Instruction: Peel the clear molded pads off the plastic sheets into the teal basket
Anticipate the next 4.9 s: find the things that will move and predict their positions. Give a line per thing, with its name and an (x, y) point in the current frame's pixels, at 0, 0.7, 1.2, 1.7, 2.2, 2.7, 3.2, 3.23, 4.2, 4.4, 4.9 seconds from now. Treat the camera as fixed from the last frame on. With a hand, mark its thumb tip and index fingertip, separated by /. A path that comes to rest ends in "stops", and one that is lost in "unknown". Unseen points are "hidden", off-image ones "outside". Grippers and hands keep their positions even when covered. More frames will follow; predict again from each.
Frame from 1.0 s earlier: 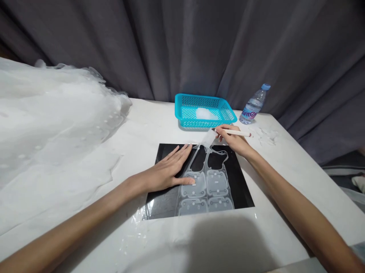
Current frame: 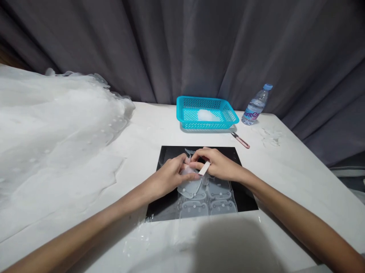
white craft knife: (204, 168) (203, 161) (203, 157) (226, 154) (235, 155) (236, 152) (233, 150) (233, 150) (255, 130) (255, 161) (242, 184)
clear molded plastic sheet: (207, 187) (208, 185) (208, 185) (211, 185) (211, 185) (211, 185) (211, 185) (211, 185) (198, 182) stops
clear molded pad: (190, 183) (191, 175) (194, 168) (197, 160) (202, 161) (205, 163) (205, 162) (205, 162) hidden hidden hidden
left hand: (200, 174)/(187, 171) (197, 164)/(190, 176) (201, 182)/(208, 182) (196, 148)/(194, 160) (198, 160)/(201, 158) (202, 167)/(201, 152) (201, 163)/(201, 148) (201, 163)/(201, 148) (194, 193)/(197, 166) (199, 182)/(201, 167) (210, 195)/(212, 171)
right hand: (190, 165)/(192, 166) (193, 161)/(197, 164) (202, 152)/(201, 155) (209, 156)/(210, 158) (215, 158)/(214, 155) (217, 156)/(216, 154) (217, 156)/(215, 153) (217, 156)/(215, 153) (250, 115)/(230, 128) (242, 152)/(230, 164) (219, 185)/(216, 186)

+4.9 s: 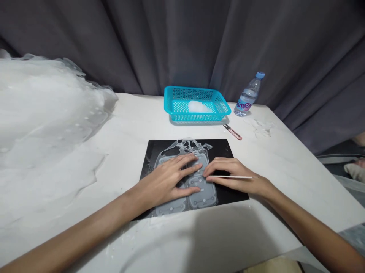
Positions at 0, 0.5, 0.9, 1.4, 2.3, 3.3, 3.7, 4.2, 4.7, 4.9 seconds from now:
white craft knife: (231, 177) (230, 179) (231, 184) (233, 182) (238, 135) (207, 145) (207, 149) (197, 146) (214, 148) (213, 148)
clear molded pad: (197, 165) (197, 165) (197, 165) (197, 165) (202, 143) (189, 168) (188, 169) (190, 165) (192, 160) (192, 161)
left hand: (199, 190)/(202, 166) (201, 191)/(203, 166) (200, 190)/(203, 164) (199, 188)/(203, 166) (200, 177)/(193, 153) unknown
right hand: (208, 180)/(205, 181) (208, 181)/(204, 182) (212, 182)/(206, 184) (212, 182)/(206, 183) (212, 132)/(212, 139) (189, 157)/(195, 161) (192, 157)/(197, 161) (202, 152)/(200, 153) (201, 154)/(202, 158) (201, 158)/(202, 157)

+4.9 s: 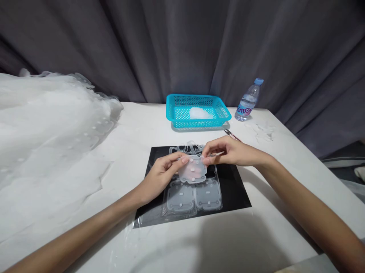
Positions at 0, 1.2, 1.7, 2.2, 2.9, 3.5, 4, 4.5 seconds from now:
white craft knife: (214, 155) (206, 154) (208, 151) (212, 145) (211, 98) (217, 171) (211, 187) (209, 190)
clear molded pad: (193, 170) (190, 167) (191, 163) (199, 156) (197, 112) hidden hidden hidden
left hand: (189, 158)/(192, 166) (186, 154)/(191, 162) (183, 155)/(190, 159) (181, 191)/(189, 172) (179, 193)/(184, 171) (183, 197)/(186, 171) (186, 196)/(187, 170) (186, 196)/(187, 170)
right hand: (203, 165)/(204, 163) (199, 160)/(197, 156) (199, 157)/(196, 154) (205, 147)/(202, 147) (203, 103)/(203, 104) (195, 173)/(194, 180) (191, 189)/(187, 189) (190, 190)/(184, 191)

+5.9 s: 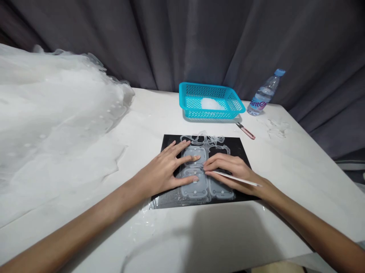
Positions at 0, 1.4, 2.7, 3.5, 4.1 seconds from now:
white craft knife: (234, 178) (225, 149) (195, 148) (198, 152) (200, 147)
clear molded pad: (194, 157) (193, 159) (201, 173) (187, 167) (195, 175)
left hand: (196, 181)/(198, 157) (184, 145)/(188, 170) (198, 183)/(205, 182) (193, 161)/(190, 162) (201, 176)/(202, 176)
right hand: (212, 175)/(207, 175) (196, 155)/(198, 161) (196, 147)/(193, 150) (199, 158)/(200, 162) (202, 143)/(199, 143)

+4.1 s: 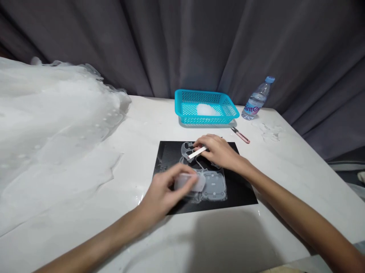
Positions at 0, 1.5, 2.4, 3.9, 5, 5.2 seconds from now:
white craft knife: (197, 153) (215, 153) (216, 151) (253, 165) (249, 175) (249, 176)
clear molded plastic sheet: (201, 174) (201, 178) (201, 178) (201, 156) stops
clear molded pad: (190, 182) (192, 167) (194, 166) hidden hidden hidden
clear molded pad: (214, 187) (214, 187) (214, 187) (214, 165) stops
left hand: (197, 183)/(198, 183) (184, 157)/(190, 156) (179, 152)/(191, 155) (200, 178)/(214, 167) (212, 198)/(219, 180) (212, 198)/(218, 179)
right hand: (199, 149)/(196, 149) (203, 160)/(199, 156) (204, 158)/(201, 154) (233, 167)/(230, 172) (228, 180)/(225, 180) (228, 180)/(225, 181)

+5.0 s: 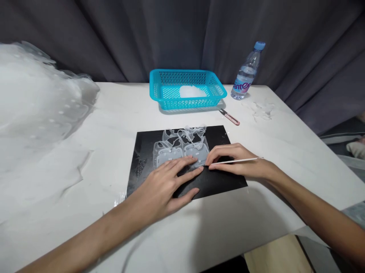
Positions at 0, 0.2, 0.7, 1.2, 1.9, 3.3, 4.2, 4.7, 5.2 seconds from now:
white craft knife: (234, 162) (233, 163) (233, 161) (232, 163) (239, 163) (237, 142) (229, 163) (223, 176) (220, 166)
clear molded pad: (196, 154) (196, 154) (196, 154) (196, 154) (196, 154) (198, 151) (188, 153) (187, 154) (190, 162)
left hand: (196, 189)/(204, 170) (196, 190)/(203, 169) (196, 191)/(203, 169) (197, 190)/(203, 169) (197, 190)/(202, 170) (188, 165)/(195, 165) (195, 155)/(196, 155) (201, 160)/(195, 158) (203, 163)/(199, 162)
right hand: (211, 169)/(208, 170) (211, 169)/(208, 170) (211, 168)/(208, 169) (211, 169)/(207, 170) (217, 168)/(214, 170) (209, 145)/(200, 147) (199, 159)/(199, 164) (200, 165)/(204, 167) (207, 162)/(207, 164)

